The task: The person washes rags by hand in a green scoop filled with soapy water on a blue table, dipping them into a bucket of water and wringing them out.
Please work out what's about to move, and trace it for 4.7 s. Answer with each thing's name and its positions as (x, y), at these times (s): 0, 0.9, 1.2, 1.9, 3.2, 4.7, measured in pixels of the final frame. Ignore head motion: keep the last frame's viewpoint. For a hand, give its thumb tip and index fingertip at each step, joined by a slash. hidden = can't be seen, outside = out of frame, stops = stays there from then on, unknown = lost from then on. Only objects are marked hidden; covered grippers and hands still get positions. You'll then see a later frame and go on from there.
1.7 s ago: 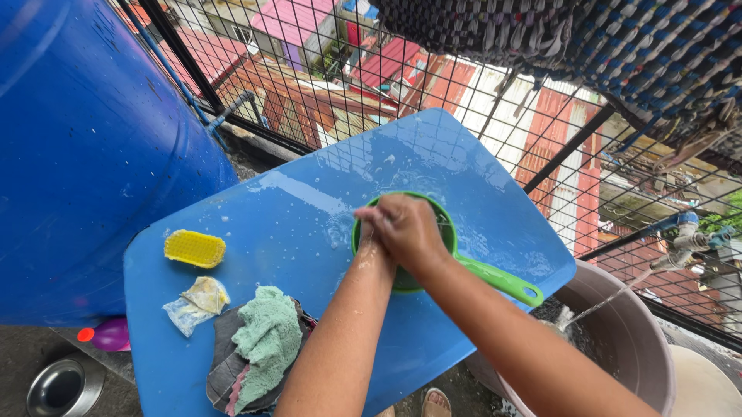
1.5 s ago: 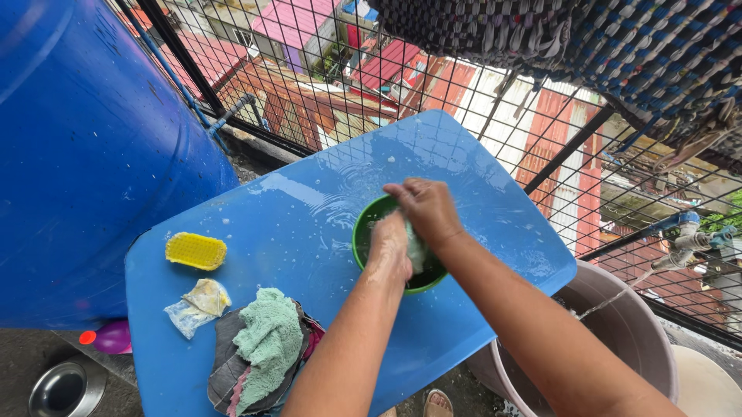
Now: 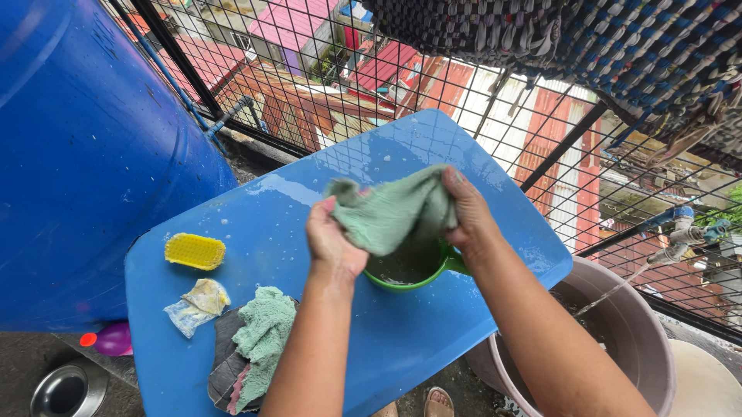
mint green rag with pink edge: (394, 211) (414, 246) (408, 253) (375, 206) hidden (390, 215)
left hand: (331, 190)/(354, 178) (403, 207)/(412, 211) (403, 209)/(406, 219) (349, 171)/(344, 151) (387, 200)/(407, 202) (381, 185)/(403, 190)
right hand: (447, 170)/(438, 171) (385, 172)/(404, 194) (390, 182)/(399, 189) (411, 217)/(405, 207) (361, 197)/(370, 209) (362, 225)/(369, 219)

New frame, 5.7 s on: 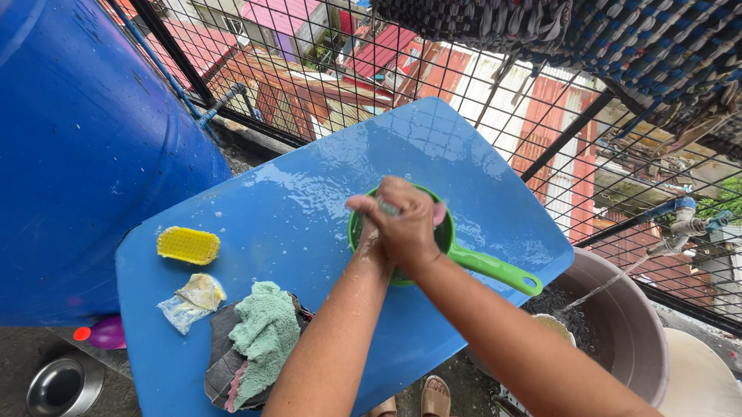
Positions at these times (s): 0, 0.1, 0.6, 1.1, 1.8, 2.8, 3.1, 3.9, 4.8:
mint green rag with pink edge: (391, 208) (409, 237) (407, 231) (399, 214) hidden (379, 208) (397, 208) (411, 242) (413, 202)
left hand: (393, 184)/(422, 192) (409, 194)/(422, 202) (411, 207)/(401, 217) (391, 161)/(400, 165) (389, 185)/(406, 192) (318, 146)/(339, 146) (376, 163)/(397, 166) (395, 186)/(409, 194) (426, 194)/(403, 195)
right hand: (353, 208)/(378, 218) (379, 165)/(404, 182) (409, 148)/(430, 176) (408, 220)/(406, 214) (376, 197)/(393, 212) (420, 203)/(413, 193) (409, 193)/(397, 166) (379, 176)/(411, 192) (417, 155)/(413, 172)

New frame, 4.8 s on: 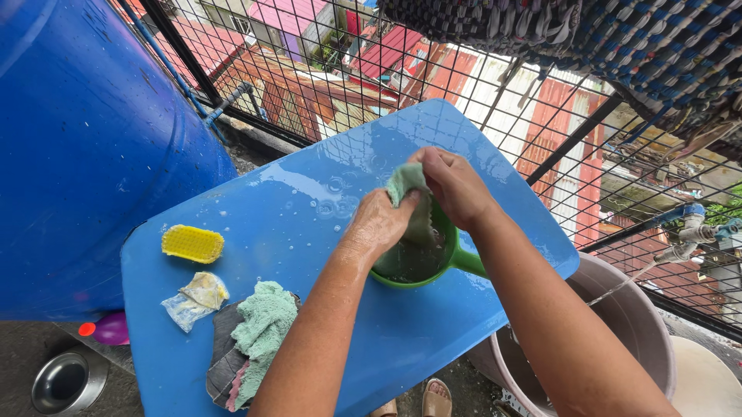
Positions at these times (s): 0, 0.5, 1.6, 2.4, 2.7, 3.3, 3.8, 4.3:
mint green rag with pink edge: (410, 199) (390, 212) (405, 237) (415, 196) (403, 225) (406, 204) (409, 183) (400, 199)
left hand: (423, 191)/(401, 193) (334, 172)/(389, 183) (409, 213)/(383, 200) (374, 179)/(390, 195) (388, 183)/(402, 193) (388, 179)/(402, 187) (423, 179)/(415, 190) (365, 186)/(405, 183)
right hand: (415, 153)/(411, 169) (411, 160)/(417, 144) (395, 162)/(405, 179) (420, 165)/(420, 160) (369, 179)/(398, 193) (365, 201)/(380, 207) (422, 198)/(406, 175) (381, 203)/(390, 187)

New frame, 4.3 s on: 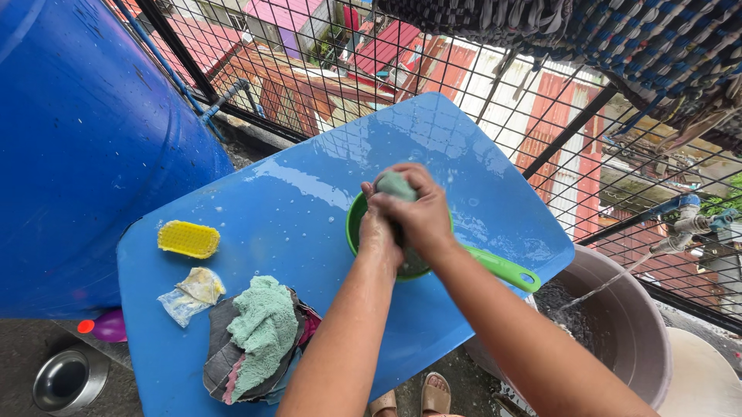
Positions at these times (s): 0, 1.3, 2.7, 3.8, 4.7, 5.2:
mint green rag with pink edge: (395, 197) (388, 224) (399, 200) (371, 193) (258, 288) (263, 303)
left hand: (361, 184)/(401, 181) (372, 201)/(386, 199) (421, 198)/(424, 174) (377, 163)/(388, 188) (266, 279)/(230, 271) (349, 248)/(321, 219)
right hand: (375, 201)/(385, 185) (403, 229)/(396, 224) (385, 231)/(383, 215) (370, 224)/(380, 214) (288, 334)/(258, 299) (375, 251)/(355, 231)

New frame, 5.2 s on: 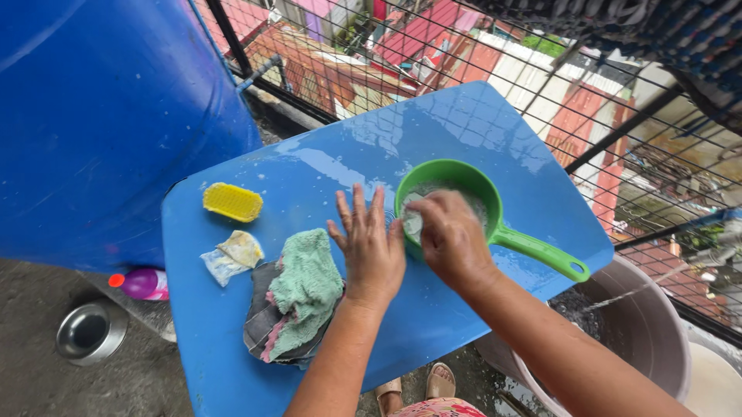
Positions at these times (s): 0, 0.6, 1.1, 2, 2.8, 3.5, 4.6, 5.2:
green plastic scoop: (449, 210) (470, 218) (655, 298) outside outside (729, 406) (538, 327) (578, 324)
left hand: (398, 221)/(373, 190) (429, 223)/(431, 180) (599, 274)/(633, 250) outside outside outside (531, 383)/(540, 342) (579, 339)/(571, 304)
right hand: (428, 227)/(412, 204) (505, 273)/(502, 243) (667, 378)/(677, 356) outside outside outside (533, 366)/(550, 356) (575, 364)/(576, 371)

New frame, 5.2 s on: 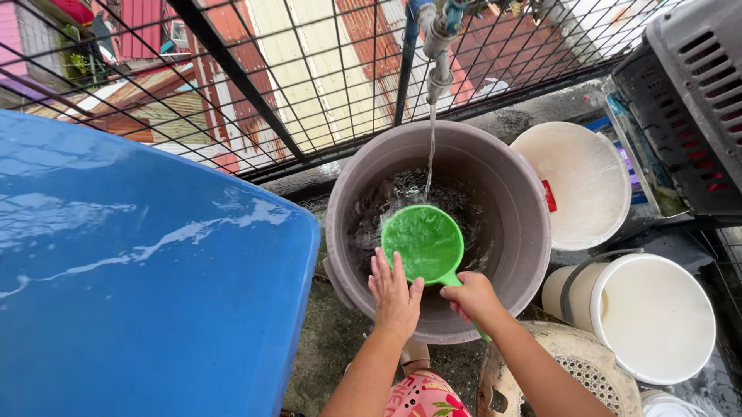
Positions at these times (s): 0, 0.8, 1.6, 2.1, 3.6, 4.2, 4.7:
green plastic scoop: (422, 244) (276, 324) outside outside outside stops
mint green rag with pink edge: hidden outside outside outside outside (20, 407) outside
mint green rag with pink edge: hidden hidden outside outside outside (40, 401) outside
left hand: (422, 276)/(394, 247) (275, 288)/(200, 245) outside outside outside (99, 416)/(83, 391) outside
right hand: (442, 291)/(449, 292) (411, 369)/(427, 331) outside outside outside outside outside

